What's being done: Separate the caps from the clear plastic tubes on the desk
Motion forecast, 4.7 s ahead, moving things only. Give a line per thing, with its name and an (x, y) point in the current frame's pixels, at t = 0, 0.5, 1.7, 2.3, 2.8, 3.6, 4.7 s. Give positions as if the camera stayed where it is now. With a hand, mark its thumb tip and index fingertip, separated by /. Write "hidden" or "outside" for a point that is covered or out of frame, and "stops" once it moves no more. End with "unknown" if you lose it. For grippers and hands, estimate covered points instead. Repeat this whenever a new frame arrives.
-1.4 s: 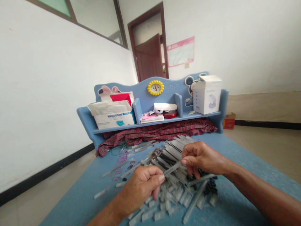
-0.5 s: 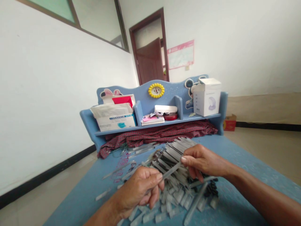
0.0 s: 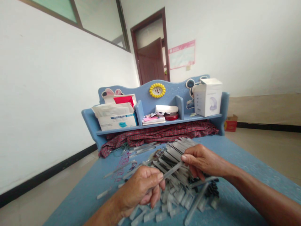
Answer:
clear plastic tube: (173, 169) (173, 171) (172, 170) (154, 153) (161, 161) (171, 170) hidden
thin black pen refill: hidden hidden (183, 157) (182, 144) hidden hidden hidden
left hand: (166, 174)/(165, 191) (168, 182)/(165, 182) (167, 175)/(163, 187) (150, 158)/(146, 167) (157, 166)/(154, 175) (165, 176)/(161, 187) unknown
right hand: (180, 161)/(190, 169) (182, 168)/(186, 164) (182, 162)/(185, 157) (189, 146)/(190, 146) (195, 155)/(196, 158) (181, 166)/(178, 159) unknown

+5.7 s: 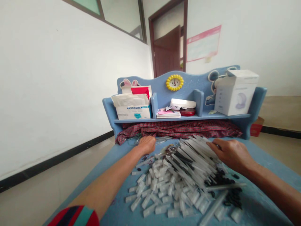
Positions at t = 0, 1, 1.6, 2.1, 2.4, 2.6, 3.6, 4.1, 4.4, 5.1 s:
clear plastic tube: hidden (192, 172) (191, 171) (191, 167) (191, 167) (191, 168) (169, 146) (173, 151) (176, 153) (185, 164)
left hand: (158, 145)/(157, 141) (181, 177)/(181, 186) (181, 176)/(180, 187) (181, 172)/(180, 183) (183, 172)/(180, 183) (183, 172)/(180, 183) (163, 151)/(163, 158) (167, 155)/(165, 162) (170, 157)/(168, 164) (178, 167)/(175, 174)
right hand: (208, 144)/(215, 151) (204, 164)/(215, 180) (201, 166)/(207, 168) (200, 159)/(205, 168) (200, 159)/(205, 167) (201, 162)/(210, 170) (218, 133)/(223, 131) (210, 147)/(209, 148) (229, 167)/(230, 171) (211, 155)/(215, 158)

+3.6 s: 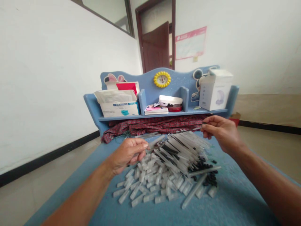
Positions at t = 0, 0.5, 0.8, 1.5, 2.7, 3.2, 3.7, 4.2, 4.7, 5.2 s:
clear plastic tube: (156, 141) (160, 145) (163, 147) (171, 156) (206, 153) (177, 142) hidden hidden hidden hidden
clear plastic tube: hidden hidden hidden hidden hidden hidden hidden hidden (153, 134) (177, 150)
short clear plastic cap: hidden hidden hidden hidden (127, 185) (154, 157) hidden hidden hidden hidden
left hand: (150, 146)/(150, 152) (154, 150)/(152, 156) (156, 151)/(155, 158) (163, 160)/(162, 166) (118, 201)/(114, 212) (154, 160)/(153, 162) (145, 141)/(145, 144) (148, 141)/(147, 137) (148, 139)/(147, 139) (165, 155)/(166, 157)
right hand: (199, 126)/(203, 124) (193, 139)/(192, 140) (208, 155)/(208, 158) (193, 146)/(196, 148) (218, 159)/(224, 165) (181, 144)/(190, 147) (187, 139)/(193, 144) (189, 137)/(195, 143) (189, 136)/(193, 143) (185, 138)/(195, 149)

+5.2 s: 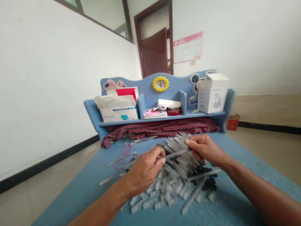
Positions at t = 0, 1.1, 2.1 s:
left hand: (164, 160)/(165, 162) (163, 165)/(161, 177) (164, 165)/(157, 179)
right hand: (183, 142)/(194, 152) (182, 150)/(184, 149) (183, 150)/(188, 153)

